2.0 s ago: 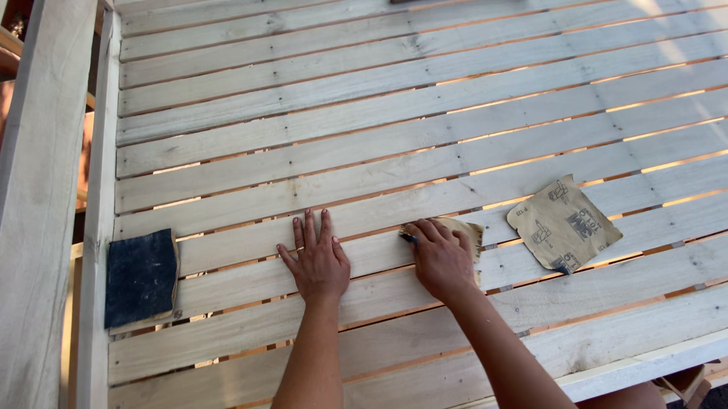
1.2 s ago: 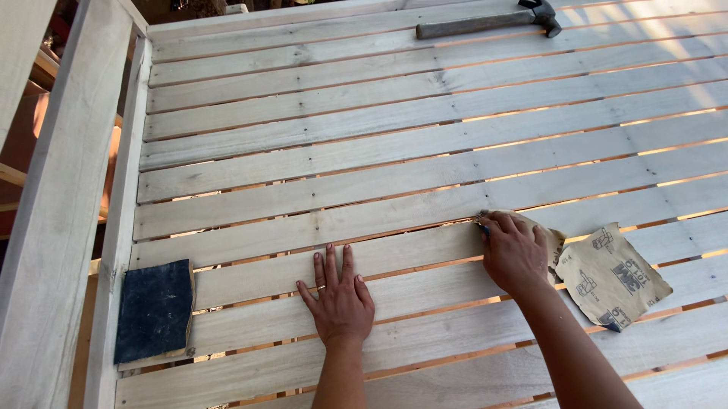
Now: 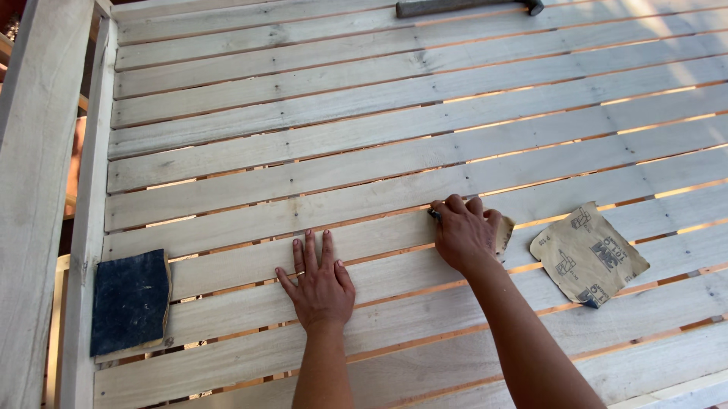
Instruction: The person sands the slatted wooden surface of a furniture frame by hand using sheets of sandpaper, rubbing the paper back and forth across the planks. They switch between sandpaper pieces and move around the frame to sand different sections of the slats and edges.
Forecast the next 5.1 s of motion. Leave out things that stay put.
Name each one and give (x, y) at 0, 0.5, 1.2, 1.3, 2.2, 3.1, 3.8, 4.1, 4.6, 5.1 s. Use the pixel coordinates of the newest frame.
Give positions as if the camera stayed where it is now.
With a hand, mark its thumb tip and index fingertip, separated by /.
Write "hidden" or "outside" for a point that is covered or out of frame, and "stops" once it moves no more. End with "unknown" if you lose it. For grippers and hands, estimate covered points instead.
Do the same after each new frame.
worn sandpaper sheet with tan back and dark grit: (478, 229) (474, 232) (455, 230) (429, 234) (381, 238) (385, 237) (497, 242) (501, 243) (512, 246) (509, 246)
left hand: (338, 262)/(326, 232) (337, 265)/(326, 234) (338, 262)/(327, 232) (337, 262)/(326, 231) (335, 260)/(316, 229) (332, 255)/(312, 226) (340, 258)/(319, 225) (409, 248)/(393, 213) (402, 243)/(379, 209) (394, 263)/(380, 225)
right hand: (441, 224)/(432, 208) (431, 227)/(425, 211) (407, 226)/(404, 216) (394, 228)/(389, 215) (357, 243)/(349, 222) (349, 261)/(341, 228) (453, 251)/(460, 217) (457, 253)/(464, 216) (473, 253)/(473, 220) (469, 249)/(469, 215)

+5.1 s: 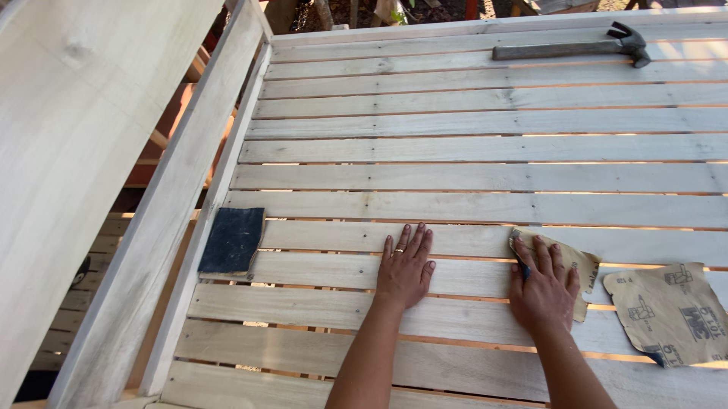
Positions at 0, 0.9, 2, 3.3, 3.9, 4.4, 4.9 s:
worn sandpaper sheet with tan back and dark grit: (554, 269) (348, 197) (372, 188) (368, 201) (361, 215) (384, 198) (419, 190)
left hand: (437, 257)/(431, 223) (381, 227)/(378, 211) (404, 193)/(395, 167) (388, 213)/(392, 183) (381, 227)/(384, 194) (402, 214)/(408, 179) (435, 204)/(446, 170)
right hand: (512, 263)/(518, 233) (420, 242)/(434, 214) (414, 250)/(426, 224) (414, 255)/(426, 228) (414, 254)/(427, 228) (417, 252)/(440, 223) (467, 248)/(487, 220)

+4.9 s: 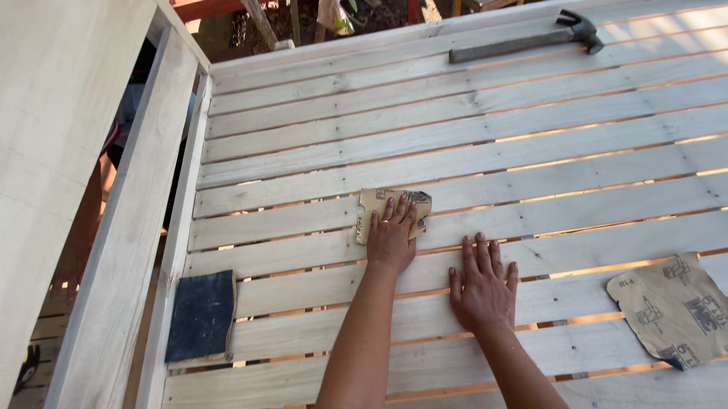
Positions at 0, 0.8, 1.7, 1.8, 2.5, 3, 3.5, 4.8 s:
worn sandpaper sheet with tan back and dark grit: (394, 216) (400, 254) (421, 222) (422, 232) (416, 255) (502, 253) (461, 264) (433, 268)
left hand: (413, 228)/(418, 190) (419, 272)/(426, 234) (442, 241)/(442, 199) (440, 252)/(444, 212) (431, 278)/(441, 240) (531, 280)/(534, 245) (492, 278)/(490, 244) (456, 281)/(458, 249)
right hand: (455, 268)/(469, 235) (451, 270)/(464, 238) (451, 274)/(463, 241) (452, 273)/(465, 239) (574, 292)/(585, 260) (569, 292)/(580, 259) (543, 284)/(573, 261) (546, 282)/(575, 258)

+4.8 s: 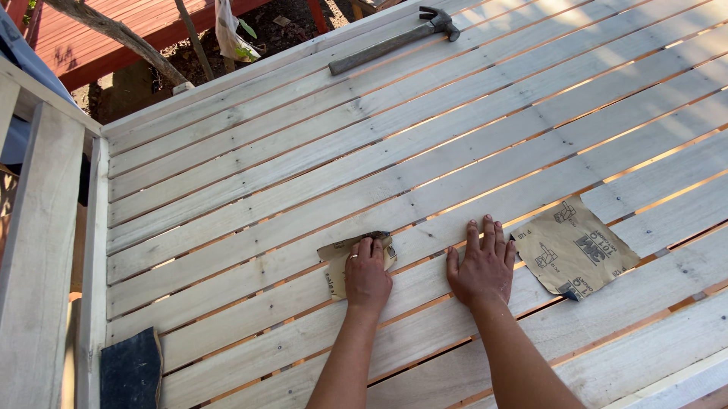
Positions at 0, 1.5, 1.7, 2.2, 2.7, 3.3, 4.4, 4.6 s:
worn sandpaper sheet with tan back and dark grit: (357, 262) (363, 257) (372, 254) (357, 263) (347, 266) (348, 263) (341, 275) (392, 248)
left hand: (380, 268)/(375, 238) (384, 262)/(385, 235) (398, 257)/(395, 234) (382, 269)/(381, 240) (372, 266)/(369, 241) (370, 264)/(369, 240) (362, 290)/(360, 255) (419, 268)/(410, 232)

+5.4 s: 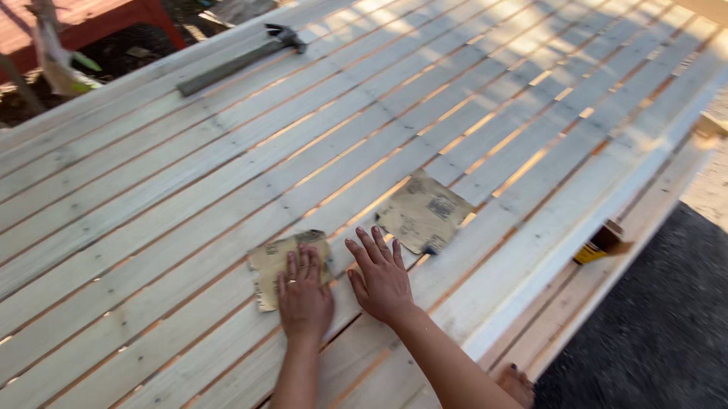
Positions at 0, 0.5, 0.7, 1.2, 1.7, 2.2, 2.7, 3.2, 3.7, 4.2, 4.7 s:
worn sandpaper sheet with tan back and dark grit: (289, 268) (537, 314) outside outside outside outside outside outside outside outside outside
left hand: (323, 284)/(309, 246) (569, 345)/(579, 313) outside outside outside outside outside outside outside outside outside
right hand: (355, 268)/(353, 237) outside outside outside outside outside outside outside outside outside outside

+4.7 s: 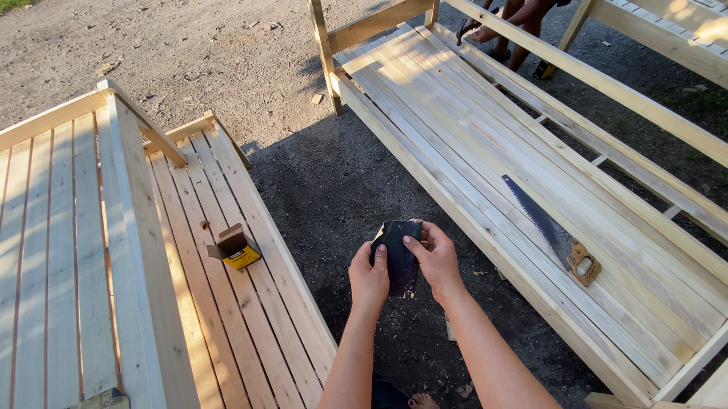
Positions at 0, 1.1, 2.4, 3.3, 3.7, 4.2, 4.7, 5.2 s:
worn sandpaper sheet with tan back and dark grit: (397, 257) (376, 254) (287, 242) (209, 252) (262, 261) (232, 264) (205, 266) (198, 277)
left hand: (382, 236)/(387, 237) (343, 256)/(357, 261) (195, 303)/(162, 297) (191, 341)/(136, 332) (187, 342)/(131, 333) (185, 346)/(139, 335) (186, 345)/(143, 335) (187, 345)/(147, 335)
right hand: (405, 238)/(408, 222) (387, 223)/(391, 216) (291, 232)/(287, 234) (207, 256)/(211, 261) (261, 256)/(255, 262) (230, 261)/(228, 263) (205, 270)/(208, 276) (200, 282)/(206, 289)

